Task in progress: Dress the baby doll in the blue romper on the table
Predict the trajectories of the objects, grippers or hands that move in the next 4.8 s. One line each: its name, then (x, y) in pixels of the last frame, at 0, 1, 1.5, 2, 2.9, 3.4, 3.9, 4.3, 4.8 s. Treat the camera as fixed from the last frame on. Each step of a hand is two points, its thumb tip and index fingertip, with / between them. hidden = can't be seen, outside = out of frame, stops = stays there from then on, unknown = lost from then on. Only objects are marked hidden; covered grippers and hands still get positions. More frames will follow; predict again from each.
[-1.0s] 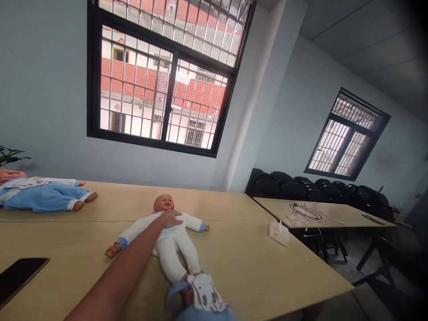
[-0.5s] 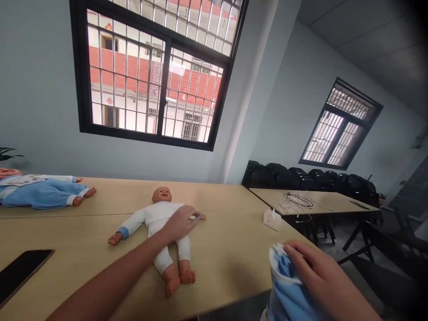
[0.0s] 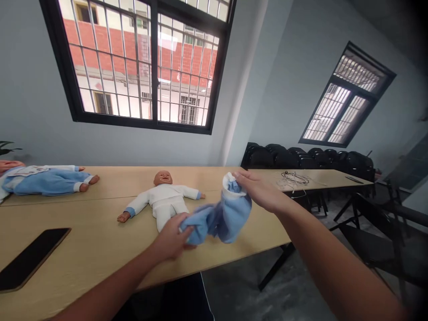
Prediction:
blue romper: (221, 217) (181, 225) hidden hidden (176, 227) (178, 220) (180, 218) (189, 230) (194, 245)
left hand: (195, 225)/(196, 216) (153, 260)/(171, 232) unknown
right hand: (232, 172)/(233, 186) (204, 226)/(198, 228) unknown

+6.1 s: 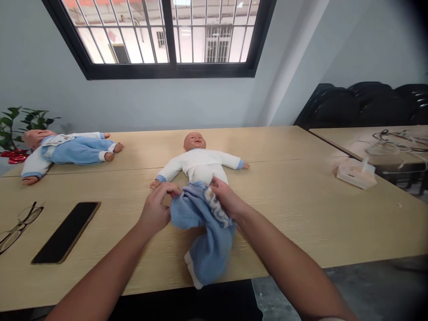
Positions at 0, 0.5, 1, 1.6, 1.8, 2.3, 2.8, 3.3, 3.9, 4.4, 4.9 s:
blue romper: (206, 223) (206, 224) (204, 219) (201, 225) (201, 218) (220, 179) (213, 186) (215, 196) (218, 201) (239, 198) (227, 214)
left hand: (178, 200)/(176, 198) (177, 198)/(173, 205) (179, 198)/(181, 189) (191, 205)/(185, 184) (185, 197)/(180, 183) (178, 200)/(174, 190) (189, 228)/(183, 225) (187, 196)/(183, 193) (215, 187)/(213, 165) unknown
right hand: (200, 184)/(200, 178) (203, 182)/(201, 175) (205, 179)/(203, 174) (198, 186)/(198, 178) (205, 178)/(198, 180) (244, 155)/(239, 161) (228, 170)/(225, 158) (225, 175)/(222, 168) (220, 184)/(215, 177) (191, 216)/(196, 214) (220, 181)/(218, 186)

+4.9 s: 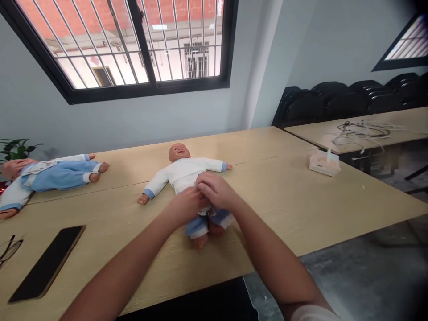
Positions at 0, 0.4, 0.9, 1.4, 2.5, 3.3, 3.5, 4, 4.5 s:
blue romper: (206, 217) (199, 203) (195, 203) (194, 204) (200, 201) (198, 203) (203, 221) (202, 206) (198, 202)
left hand: (203, 205)/(209, 202) (187, 187)/(192, 178) (190, 178)/(190, 169) (194, 187)/(198, 178) (200, 198)/(203, 186) (191, 203)/(199, 193) (193, 222)/(197, 225) (192, 207)/(205, 193) (182, 196)/(185, 201)
right hand: (196, 187)/(196, 192) (202, 181)/(206, 184) (203, 189)/(202, 188) (200, 193)/(193, 186) (212, 176)/(213, 181) unknown

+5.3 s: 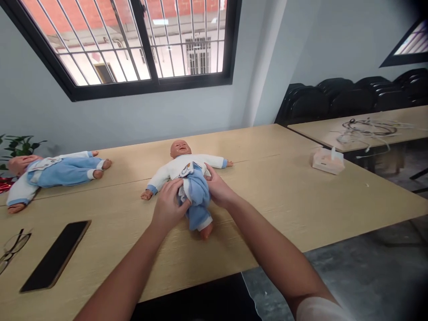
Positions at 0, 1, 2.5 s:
baby doll in white bodysuit: (187, 170) (187, 173) (175, 183)
blue romper: (196, 194) (205, 190) (193, 199)
left hand: (186, 195)/(186, 182) (197, 210)/(194, 198) (230, 233)/(230, 233)
right hand: (194, 178)/(203, 162) (217, 161)/(214, 165) (204, 236)/(203, 239)

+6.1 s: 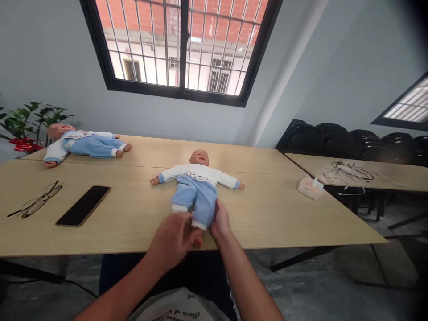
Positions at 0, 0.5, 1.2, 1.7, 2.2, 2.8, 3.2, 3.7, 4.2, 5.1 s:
blue romper: hidden (190, 203) (194, 196) (199, 198) (197, 199) (198, 200) (198, 201) (196, 197) (196, 197) (193, 199)
left hand: (191, 228)/(190, 214) (171, 237)/(174, 233) (196, 257)/(196, 252) (180, 183)/(182, 181) (183, 179)/(180, 179) (182, 182)/(179, 180) (180, 179)/(176, 179) (178, 180)/(175, 179) (178, 177)/(174, 179) (175, 174)/(172, 173)

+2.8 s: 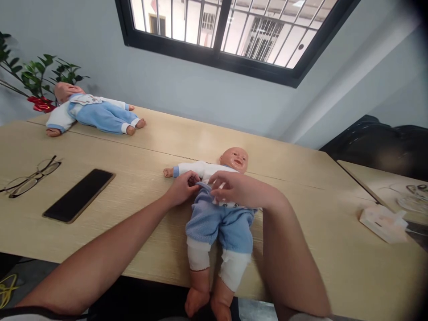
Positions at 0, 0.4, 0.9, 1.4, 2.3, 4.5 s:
baby doll in white bodysuit: (225, 193) (225, 193) (221, 190) (224, 194) (223, 195) (233, 201)
blue romper: (221, 219) (220, 219) (218, 212) (220, 217) (215, 217) (232, 224)
left hand: (201, 185)/(198, 181) (200, 181)/(194, 180) (196, 182)/(193, 181) (199, 182)/(192, 183) (194, 175)/(190, 172) (187, 181)/(196, 177)
right hand: (213, 192)/(213, 189) (211, 190)/(211, 187) (196, 171)/(188, 164) (215, 166)/(202, 156) (193, 174)/(197, 182) (233, 170)/(237, 181)

